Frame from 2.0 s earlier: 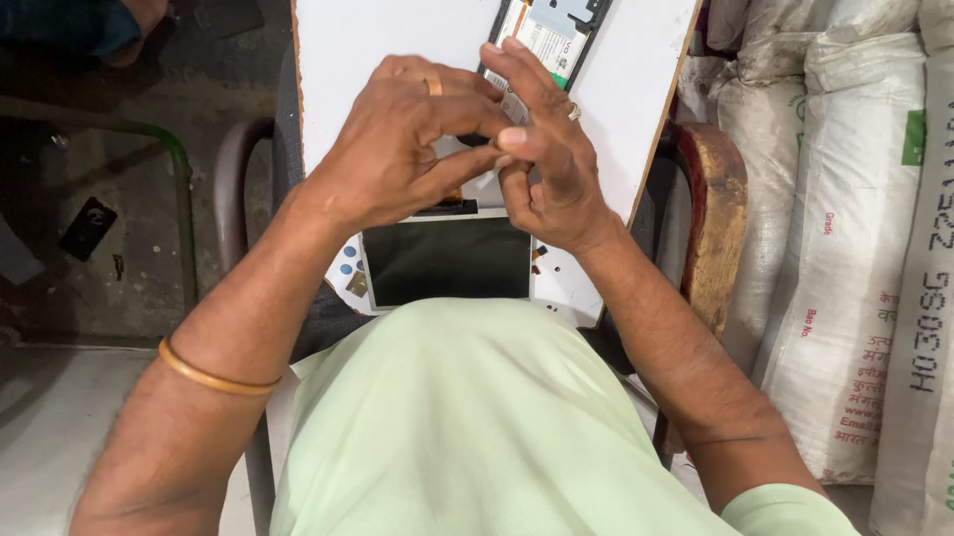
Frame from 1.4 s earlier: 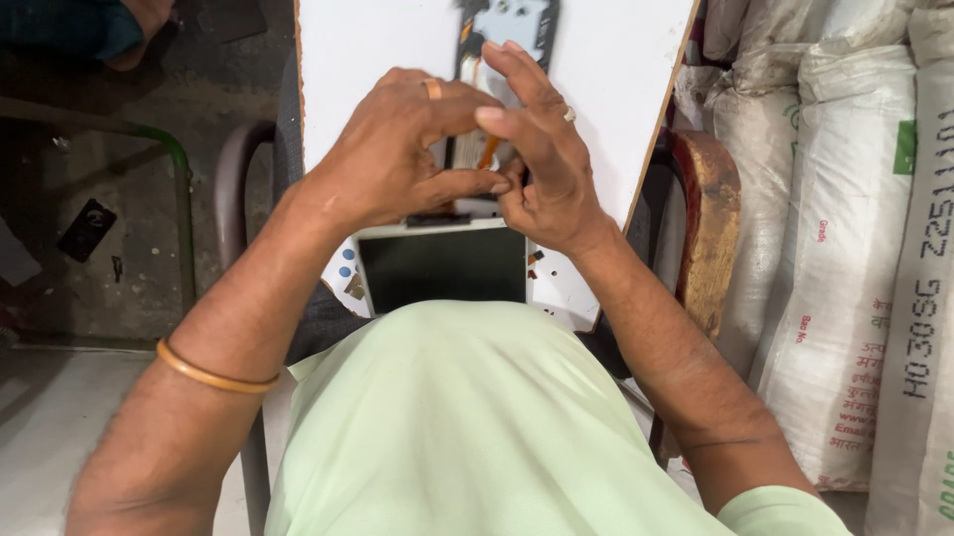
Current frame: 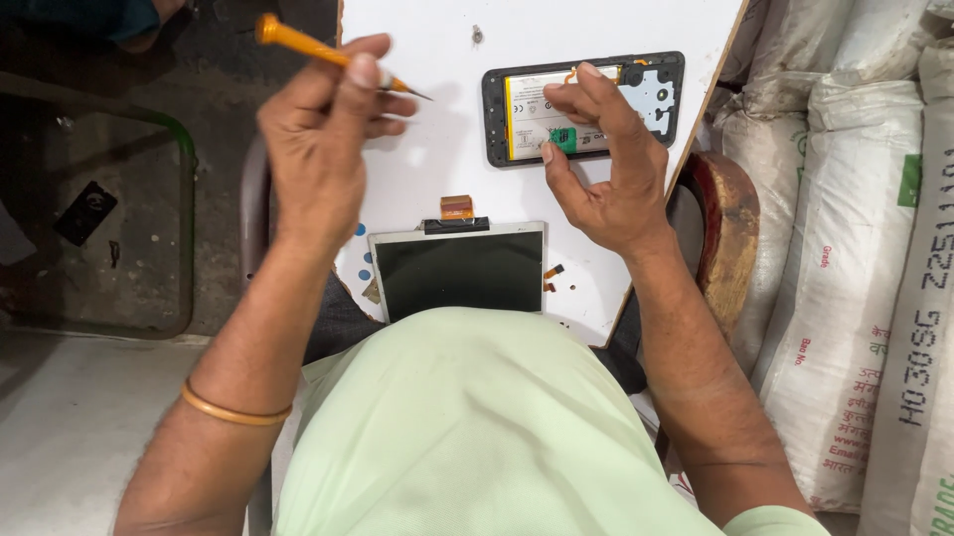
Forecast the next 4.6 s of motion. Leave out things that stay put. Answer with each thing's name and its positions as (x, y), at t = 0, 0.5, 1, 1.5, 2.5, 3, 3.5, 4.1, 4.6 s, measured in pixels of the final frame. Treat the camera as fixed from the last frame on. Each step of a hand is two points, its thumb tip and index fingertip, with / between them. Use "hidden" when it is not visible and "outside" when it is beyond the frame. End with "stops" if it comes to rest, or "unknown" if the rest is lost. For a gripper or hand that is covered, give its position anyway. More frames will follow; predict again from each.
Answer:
orange precision screwdriver: (340, 58) (426, 66) (429, 64) (457, 86) (446, 69) (492, 116) (519, 129) (513, 127) (507, 120)
left hand: (366, 73)/(384, 51) (449, 80)/(464, 56) (454, 83)/(468, 74) (485, 103)/(487, 78) (473, 88)/(475, 74) (509, 116)/(503, 101) (504, 127)/(514, 100) (499, 154)/(507, 107) (505, 138)/(503, 99)
right hand: (545, 146)/(582, 73) (542, 144)/(565, 75) (542, 148)/(566, 78) (540, 146)/(566, 78) (539, 147)/(561, 80) (536, 148)/(567, 76) (479, 163)/(544, 93) (466, 188)/(516, 119) (454, 210)/(503, 118)

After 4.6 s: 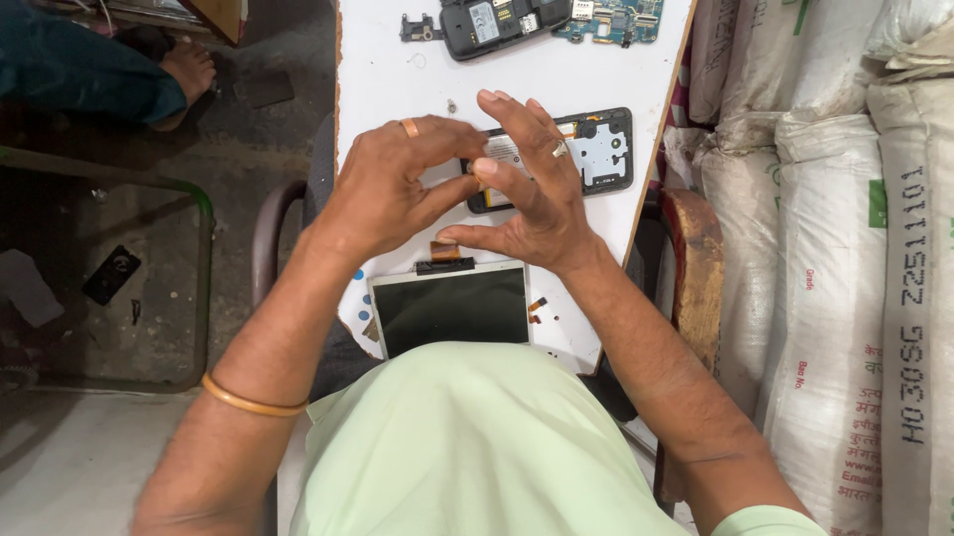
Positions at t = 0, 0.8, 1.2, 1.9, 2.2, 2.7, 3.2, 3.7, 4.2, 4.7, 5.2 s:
orange precision screwdriver: (480, 167) (481, 167) (484, 160) (481, 163) (482, 162) (490, 153) (532, 132) (541, 132) (547, 128) (541, 130) (547, 125)
left hand: (480, 181)/(476, 149) (478, 192)/(484, 158) (481, 183)/(484, 162) (484, 185)/(479, 153) (486, 184)/(479, 152) (474, 174)/(465, 139) (462, 188)/(461, 159) (469, 175)/(464, 167) (468, 156)/(461, 154) (454, 106)/(449, 106) (433, 128)/(440, 117)
right hand: (440, 245)/(474, 165) (440, 249)/(479, 161) (441, 246)/(486, 150) (440, 247)/(484, 151) (441, 245)/(483, 151) (458, 202)/(500, 149) (521, 150)/(573, 102) (536, 145)/(591, 107) (536, 145)/(589, 105) stops

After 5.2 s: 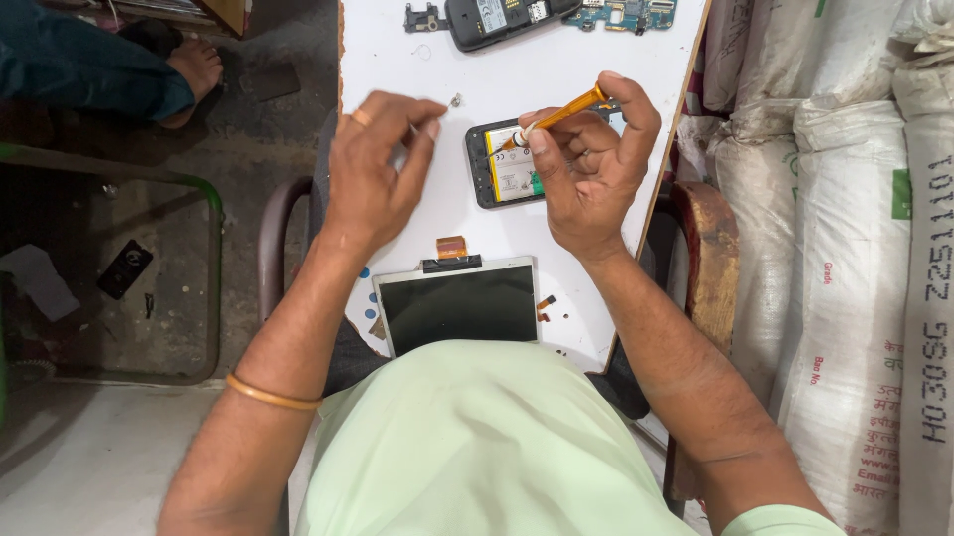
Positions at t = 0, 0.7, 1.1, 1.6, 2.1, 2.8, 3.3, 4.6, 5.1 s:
opened black smartphone with exposed battery: (553, 155) (561, 147) (570, 124) (568, 118) (569, 118) (567, 112) (566, 118) (560, 124) (555, 131)
orange precision screwdriver: (555, 118) (556, 126) (557, 135) (553, 139) (546, 159) (545, 206) (544, 203) (534, 211) (539, 205)
left hand: (435, 122)/(443, 110) (498, 220)/(481, 188) (512, 217)/(484, 188) (511, 211)/(484, 183) (510, 210)/(484, 182) (504, 205)/(480, 182) (507, 225)/(502, 180) (533, 229)/(526, 214) (547, 225)/(551, 205)
right hand: (542, 136)/(598, 90) (550, 143)/(593, 88) (551, 150)/(585, 93) (545, 154)/(574, 95) (538, 173)/(560, 128) (565, 216)/(566, 161) (563, 203)/(558, 130) (539, 216)/(555, 97) (554, 206)/(565, 94)

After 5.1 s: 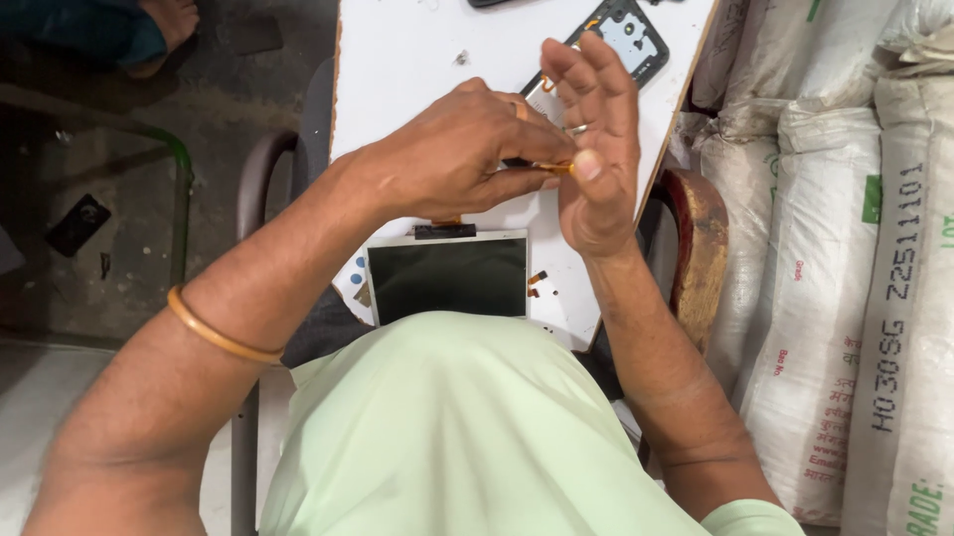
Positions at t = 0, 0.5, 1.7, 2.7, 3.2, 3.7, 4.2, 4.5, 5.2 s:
left hand: (559, 190)/(564, 170) (560, 194)/(548, 166) (555, 206)/(573, 155) (547, 195)/(532, 162) (549, 199)/(561, 158) (565, 195)/(570, 170) (556, 191)/(554, 174) (552, 200)/(566, 158) (542, 192)/(528, 174)

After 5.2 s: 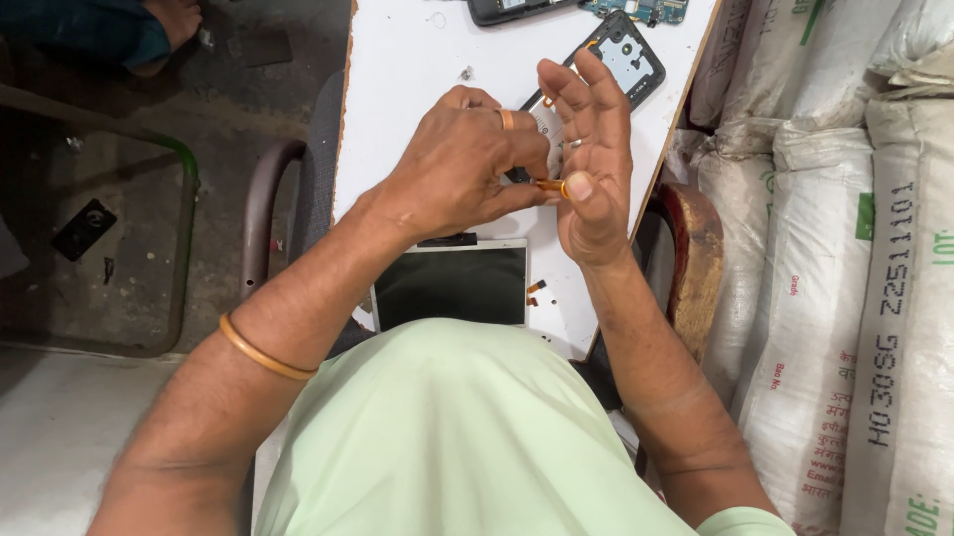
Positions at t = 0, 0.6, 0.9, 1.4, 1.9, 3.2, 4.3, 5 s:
opened black smartphone with exposed battery: (575, 106) (575, 106) (575, 106) (575, 106) (578, 98) (582, 95) (594, 106) (596, 103)
orange precision screwdriver: (549, 186) (548, 183) (552, 182) (580, 156) (576, 156) (500, 131) (560, 107) (557, 103)
left hand: (544, 202)/(530, 184) (554, 202)/(555, 177) (556, 214)/(558, 165) (501, 205)/(495, 171) (516, 192)/(520, 172) (510, 171)/(508, 161) (516, 176)/(506, 171) (464, 69)/(458, 69)
right hand: (569, 185)/(586, 68) (570, 186)/(588, 68) (576, 180)/(592, 66) (622, 142)/(578, 103) (639, 148)/(589, 140) (535, 155)/(528, 130) (615, 120)/(607, 102) (616, 118)/(608, 101)

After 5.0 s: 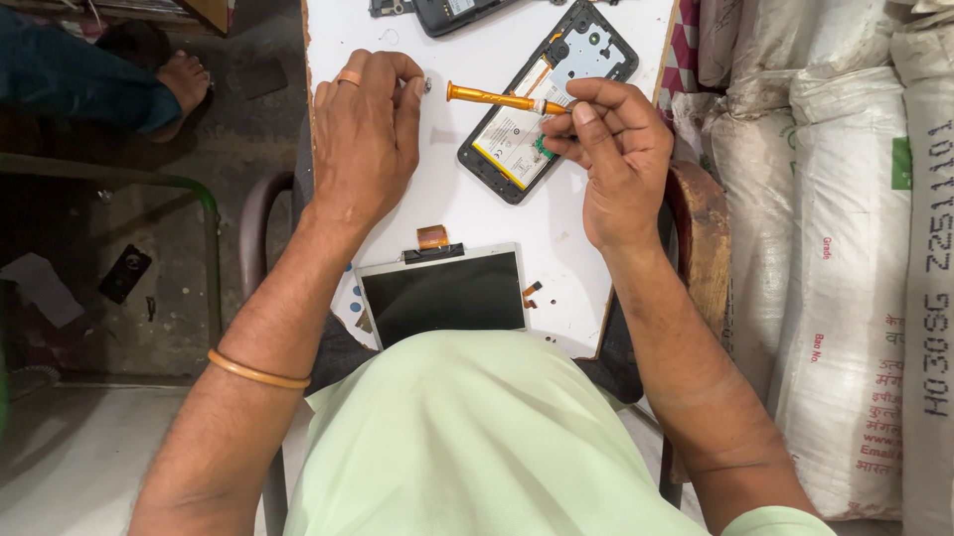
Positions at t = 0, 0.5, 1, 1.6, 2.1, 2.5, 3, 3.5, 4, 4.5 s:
opened black smartphone with exposed battery: (547, 101) (547, 101) (547, 101) (547, 101) (547, 101) (548, 104) (541, 125) (541, 121) (543, 105) (543, 104)
orange precision screwdriver: (517, 101) (512, 86) (509, 125) (521, 151) (479, 163) (592, 108) (601, 101) (570, 115) (553, 130) (532, 149)
left hand: (417, 83)/(411, 83) (453, 134)/(448, 97) (518, 148)/(506, 134) (460, 149)/(463, 128) (481, 173)/(489, 157) (485, 209)/(479, 151) (502, 228)/(493, 186) (503, 220)/(489, 181) (500, 207)/(485, 159) (499, 205)/(487, 159)
right hand: (582, 108)/(572, 90) (585, 110)/(575, 90) (506, 182)/(515, 123) (499, 196)/(497, 141) (488, 208)/(494, 170) (562, 129)/(559, 104) (593, 107)/(576, 87) (560, 123)/(589, 64) (541, 142)/(592, 76) (513, 166)/(549, 106)

